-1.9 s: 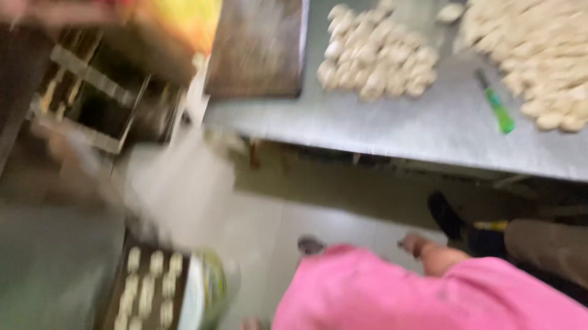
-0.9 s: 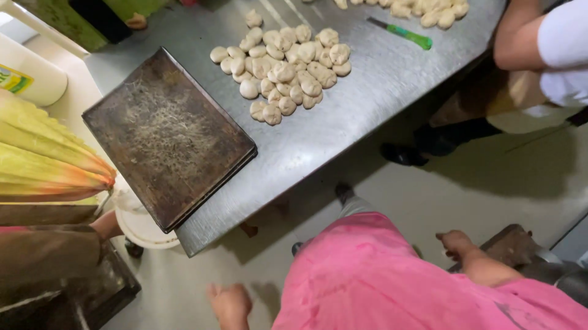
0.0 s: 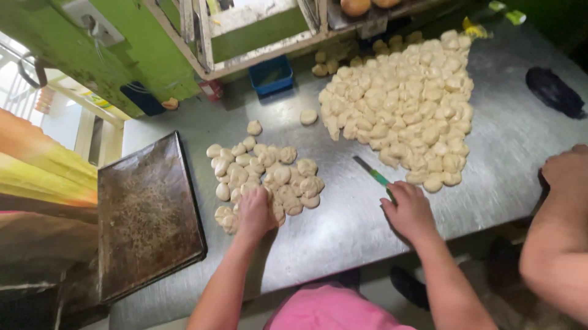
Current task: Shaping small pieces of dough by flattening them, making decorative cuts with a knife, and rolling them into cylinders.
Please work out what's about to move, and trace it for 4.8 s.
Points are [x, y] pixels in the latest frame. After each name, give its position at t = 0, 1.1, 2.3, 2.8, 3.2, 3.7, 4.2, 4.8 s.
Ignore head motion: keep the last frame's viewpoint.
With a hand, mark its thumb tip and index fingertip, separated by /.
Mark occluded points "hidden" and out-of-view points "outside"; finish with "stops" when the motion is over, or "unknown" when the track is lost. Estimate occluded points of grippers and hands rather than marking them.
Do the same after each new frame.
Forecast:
green-handled knife: [378, 177] [408, 277] [396, 265] [370, 265] [353, 250] [349, 243] [342, 241] [341, 247]
small filled dough piece: hidden [316, 235] [341, 231] [331, 240] [324, 239] stops
left hand: [270, 206]/[264, 198] [320, 230]/[320, 221] [365, 268]/[340, 230] [341, 278]/[326, 235] [333, 272]/[321, 239] [314, 258]/[319, 240] [310, 259]/[317, 241] [308, 258]/[315, 242]
right hand: [383, 200]/[387, 185] [411, 291]/[403, 271] [407, 282]/[402, 262] [372, 286]/[368, 255] [351, 283]/[347, 252] [344, 282]/[338, 252] [335, 279]/[332, 249] [334, 286]/[328, 256]

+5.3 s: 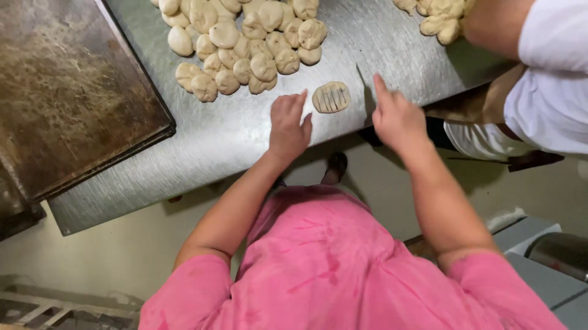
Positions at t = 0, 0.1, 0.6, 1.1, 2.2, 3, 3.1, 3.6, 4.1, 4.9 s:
green-handled knife: [368, 93] [371, 62] [395, 29] [395, 29] [395, 29] [396, 51] [394, 59] [429, 100] [415, 120] [409, 137]
small filled dough piece: [332, 97] [332, 97] [334, 103] [329, 109] [331, 93] [144, 110] [118, 112] stops
small filled dough piece: hidden hidden hidden hidden hidden [180, 68] [180, 68] [271, 80] [301, 82] [338, 84]
left hand: [309, 113]/[306, 91] [300, 104]/[293, 82] [329, 107]/[327, 101] [330, 123]/[324, 98] [338, 105]/[326, 84] [151, 82]/[111, 65] [174, 74]/[149, 58] [273, 83]/[268, 69] outside [351, 111]/[340, 78]
right hand: [379, 106]/[375, 76] [382, 83]/[379, 55] [334, 108]/[337, 99] [332, 121]/[327, 96] [361, 67]/[369, 47] [402, 61]/[400, 48] [401, 65]/[396, 53] [435, 103]/[431, 91] [423, 120]/[415, 109] [410, 142]/[408, 124]

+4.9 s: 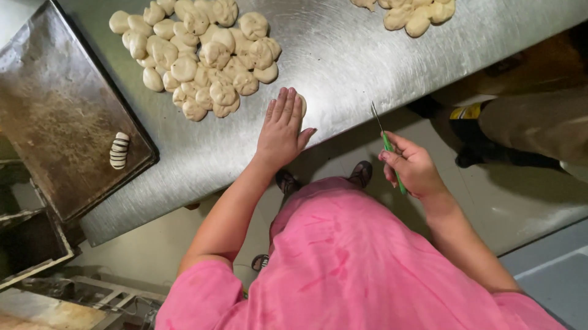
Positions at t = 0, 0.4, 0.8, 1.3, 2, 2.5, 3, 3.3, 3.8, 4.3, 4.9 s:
green-handled knife: [388, 147] [368, 127] [307, 103] [310, 121] [306, 126] [316, 137] [335, 30] stops
small filled dough piece: [297, 105] [307, 105] [297, 107] [293, 111] [290, 115] [289, 111] [296, 116] [313, 140] [298, 127] [290, 114] [297, 113]
left hand: [316, 128]/[299, 98] [330, 126]/[305, 93] [302, 131]/[294, 103] [297, 134]/[290, 109] [282, 129]/[284, 113] [278, 129]/[281, 115] [289, 112]/[287, 110] [318, 150]/[307, 135] [304, 139]/[293, 118] [293, 124]/[281, 106] [307, 126]/[283, 100]
right hand: [385, 154]/[384, 133] [375, 140]/[368, 113] [319, 134]/[310, 106] [314, 151]/[305, 122] [308, 157]/[298, 128] [325, 164]/[310, 138] [298, 114]/[295, 104] [321, 152]/[315, 130] [304, 133]/[301, 115] [294, 122]/[297, 104] [307, 92]/[299, 69]

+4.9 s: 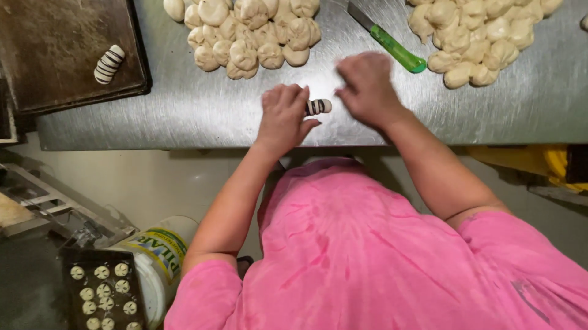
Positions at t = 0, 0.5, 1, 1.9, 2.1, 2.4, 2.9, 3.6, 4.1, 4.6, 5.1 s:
green-handled knife: [388, 41] [381, 58] [375, 86] [373, 158] [360, 161] [305, 104] [300, 112] [293, 112] [297, 132] [349, 112] [383, 43]
small filled dough piece: [315, 107] [115, 21] [98, 26] stops
small filled dough piece: [175, 8] [175, 8] outside [290, 90] [300, 103] [292, 104] [288, 107] [286, 106] [282, 109] [282, 112] [286, 118]
left hand: [318, 124]/[307, 89] [132, 33]/[114, 21] outside [322, 133]/[311, 99] [313, 134]/[302, 97] [300, 133]/[288, 98] [287, 134]/[280, 105] [279, 131]/[278, 108] [272, 129]/[274, 113] [266, 123]/[271, 110] [285, 119]/[283, 117]
right hand: [335, 92]/[337, 66] [379, 71]/[387, 53] [371, 99]/[377, 83] [375, 161]/[374, 143] [356, 166]/[362, 134] [312, 138]/[305, 108] [302, 146]/[295, 117] [295, 149]/[285, 119] [295, 164]/[283, 134] [344, 140]/[334, 112] [293, 121]/[296, 115]

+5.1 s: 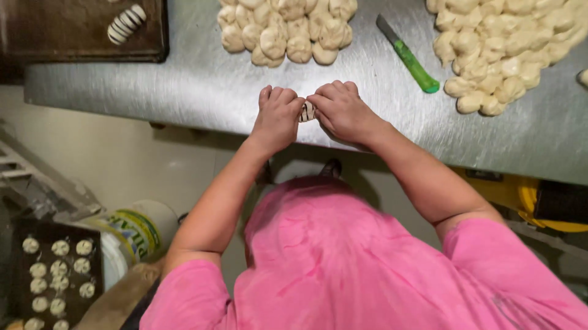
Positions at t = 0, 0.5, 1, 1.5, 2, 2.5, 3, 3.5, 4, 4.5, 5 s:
green-handled knife: [408, 57] [408, 57] [408, 57] [408, 57] [406, 58] [405, 116] [439, 166] [387, 161] [329, 119] [319, 125] [312, 128]
small filled dough piece: [307, 111] [304, 113] [311, 111] [316, 106] outside outside stops
small filled dough piece: hidden hidden hidden hidden hidden outside [315, 76] [316, 92] [317, 105] [313, 102] [311, 102]
left hand: [304, 112]/[302, 110] [309, 132]/[302, 102] [309, 125]/[308, 101] [318, 128]/[310, 84] outside outside [307, 64]/[315, 59] [333, 140]/[332, 101] [317, 142]/[319, 101] [307, 128]/[314, 101] [297, 119]/[305, 98]
right hand: [314, 116]/[317, 110] [302, 125]/[311, 105] [308, 121]/[316, 107] [319, 120]/[328, 93] [405, 79]/[417, 76] [401, 132]/[415, 122] [437, 173]/[445, 164] [378, 176]/[387, 151] [328, 147]/[334, 115] [312, 163]/[323, 131] [305, 167]/[316, 134]

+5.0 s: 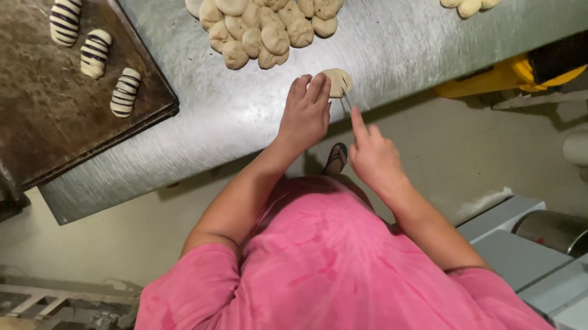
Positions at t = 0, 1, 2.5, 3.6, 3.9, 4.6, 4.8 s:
green-handled knife: [349, 106] [337, 118] [380, 15] [368, 1] [373, 10] [429, 49] [434, 53]
small filled dough piece: [336, 82] [336, 90] [336, 100] [335, 80] outside outside outside
small filled dough piece: hidden hidden hidden hidden outside outside [323, 26]
left hand: [329, 105]/[329, 82] [322, 105]/[325, 86] [339, 111]/[326, 90] [336, 87]/[326, 80] outside outside [328, 31]/[313, 17]
right hand: [357, 146]/[353, 110] [344, 151]/[341, 115] [344, 107]/[342, 90] [362, 39]/[367, 9] [379, 31]/[385, 20] [432, 69]/[435, 54] [437, 71]/[439, 54]

